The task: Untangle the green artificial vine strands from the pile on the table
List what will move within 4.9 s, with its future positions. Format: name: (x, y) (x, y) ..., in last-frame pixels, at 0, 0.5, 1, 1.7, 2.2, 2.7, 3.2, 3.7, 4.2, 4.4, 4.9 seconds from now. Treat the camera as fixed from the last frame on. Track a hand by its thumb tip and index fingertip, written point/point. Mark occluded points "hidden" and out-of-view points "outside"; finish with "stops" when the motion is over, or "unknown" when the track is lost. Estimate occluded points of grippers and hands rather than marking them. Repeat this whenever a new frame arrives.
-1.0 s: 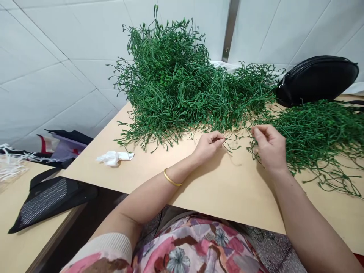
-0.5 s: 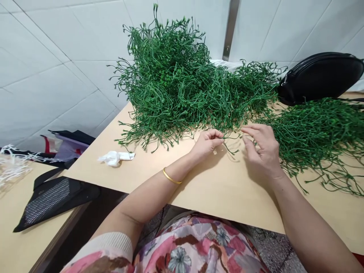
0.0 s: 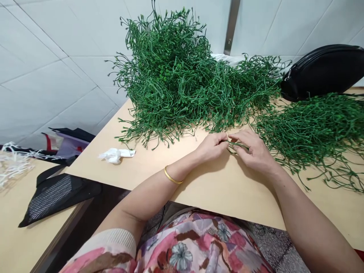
green artificial vine strand: (232, 146) (230, 148) (231, 146) (230, 145) (231, 142) (229, 196) (262, 144) hidden hidden hidden hidden
green artificial vine strand: hidden hidden hidden hidden hidden hidden hidden (222, 130) (229, 132) (229, 132) (236, 143)
left hand: (227, 144)/(227, 149) (228, 147)/(226, 152) (230, 141)/(229, 146) (222, 137)/(223, 143) (227, 138)/(227, 143) (224, 142)/(226, 143) (230, 142)/(230, 146) (219, 129)/(215, 132) (227, 141)/(228, 139) (227, 140)/(225, 138) (235, 148)/(237, 147)
right hand: (236, 147)/(227, 139) (229, 143)/(228, 151) (238, 137)/(240, 146) (241, 134)/(242, 140) (229, 137)/(235, 143) (227, 173)/(239, 181) (268, 132)/(265, 137) (222, 124)/(228, 127) (223, 111)/(230, 117) (230, 113)/(233, 119) (229, 132)/(237, 140)

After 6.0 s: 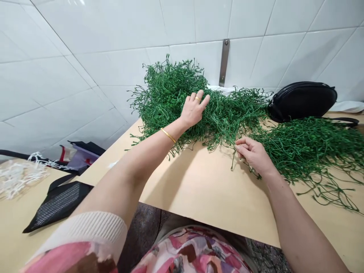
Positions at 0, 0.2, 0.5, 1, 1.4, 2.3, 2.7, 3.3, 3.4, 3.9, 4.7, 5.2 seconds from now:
green artificial vine strand: (234, 153) (235, 152) (235, 157) (225, 155) (226, 159) (224, 158) (222, 160) (221, 159) (221, 161) (217, 158) (214, 157) (216, 159)
left hand: (204, 108)/(209, 98) (195, 99)/(195, 81) (200, 132)/(202, 133) (223, 148)/(221, 148) (223, 153)/(225, 149) (220, 154)/(216, 150) (222, 155)/(217, 150) (223, 156)/(217, 152) (222, 155)/(216, 151) (217, 149)/(211, 146) (215, 148)/(213, 143) (217, 151)/(214, 146)
right hand: (234, 146)/(235, 146) (235, 144)/(236, 148) (232, 147)/(233, 149) (225, 153)/(222, 156) (230, 148)/(230, 147) (225, 149)/(229, 150) (222, 154)/(224, 151) (220, 154)/(222, 153) (222, 153)/(224, 148) (229, 151)/(226, 144) (219, 156)/(219, 157) (220, 155)/(217, 153)

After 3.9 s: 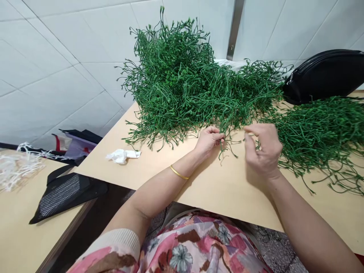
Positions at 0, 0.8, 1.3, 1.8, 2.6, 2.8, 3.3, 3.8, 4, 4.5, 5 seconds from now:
green artificial vine strand: (226, 146) (222, 144) (224, 147) (221, 148) (225, 153) (224, 154) (224, 149) (227, 148) (227, 148) (227, 148) (222, 149)
left hand: (225, 136)/(219, 132) (224, 134)/(221, 129) (226, 138)/(222, 133) (226, 135)/(221, 133) (231, 136)/(223, 138) (232, 137)/(224, 139) (228, 132)/(222, 135) (226, 137)/(221, 134) (228, 135)/(223, 136) (230, 141)/(227, 142) (228, 137)/(224, 137)
right hand: (243, 138)/(240, 130) (228, 144)/(228, 145) (229, 143)/(226, 140) (226, 142)/(226, 143) (224, 146)/(232, 155) (224, 149)/(234, 158) (226, 144)/(227, 141) (226, 142)/(225, 144) (227, 142)/(228, 149) (230, 149)/(231, 156) (274, 128)/(274, 132)

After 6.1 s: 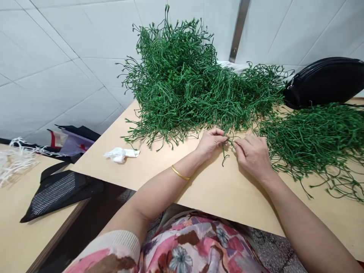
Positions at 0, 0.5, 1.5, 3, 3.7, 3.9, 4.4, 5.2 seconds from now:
green artificial vine strand: (226, 149) (225, 148) (225, 150) (224, 142) (224, 143) (227, 143) (227, 145) (226, 148)
left hand: (229, 138)/(224, 135) (231, 140)/(226, 137) (231, 141)/(227, 146) (227, 135)/(218, 131) (232, 136)/(225, 138) (235, 138)/(226, 141) (234, 138)/(226, 140) (233, 139)/(229, 144)
right hand: (236, 144)/(235, 145) (237, 142)/(230, 141) (232, 149)/(231, 150) (273, 132)/(273, 134) (245, 131)/(237, 131) (241, 136)/(233, 135) (235, 143)/(236, 149) (235, 146)/(228, 143)

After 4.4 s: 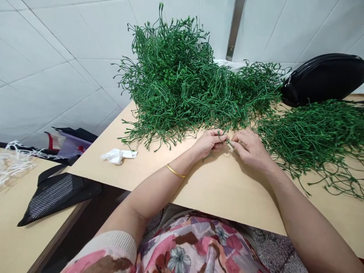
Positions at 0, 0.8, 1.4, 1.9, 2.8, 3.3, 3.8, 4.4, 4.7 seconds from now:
green artificial vine strand: (224, 144) (224, 148) (226, 145) (226, 139) (229, 143) (231, 149) hidden hidden hidden
left hand: (231, 137)/(224, 140) (230, 138)/(226, 143) (231, 138)/(226, 143) (220, 122)/(217, 134) (231, 141)/(222, 146) (225, 144)/(224, 148) (224, 134)/(220, 141) (227, 135)/(232, 131) (209, 127)/(216, 120)
right hand: (233, 142)/(233, 148) (233, 145)/(226, 143) (228, 142)/(223, 141) (236, 137)/(236, 141) (228, 144)/(226, 143) (229, 148)/(234, 156) (295, 122)/(299, 117) (233, 138)/(232, 140) (232, 146)/(236, 152)

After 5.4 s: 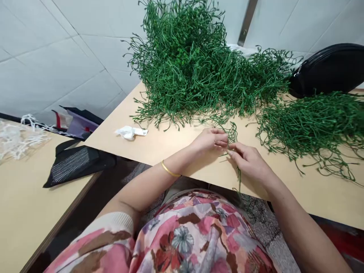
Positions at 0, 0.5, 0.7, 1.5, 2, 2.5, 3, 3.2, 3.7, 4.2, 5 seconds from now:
long green artificial vine strand: (233, 155) (225, 147) (220, 147) (222, 147) (222, 147) (221, 146) (218, 141) (218, 142) (218, 142) (219, 143) (223, 137)
left hand: (230, 137)/(227, 136) (235, 124)/(233, 119) (229, 124)/(226, 119) (232, 121)/(226, 120) (232, 121)/(229, 121) (232, 120)/(228, 121) (230, 117)/(226, 117) (232, 119)/(228, 119) (233, 120)/(228, 120) (233, 122)/(230, 121) (233, 122)/(231, 121)
right hand: (229, 153)/(226, 154) (257, 117)/(251, 119) (246, 122)/(239, 122) (238, 128)/(237, 131) (237, 131)/(236, 122) (233, 130)/(234, 139) (244, 132)/(246, 140) (291, 115)/(294, 118) (236, 126)/(230, 123) (233, 128)/(232, 129) (232, 129)/(232, 136)

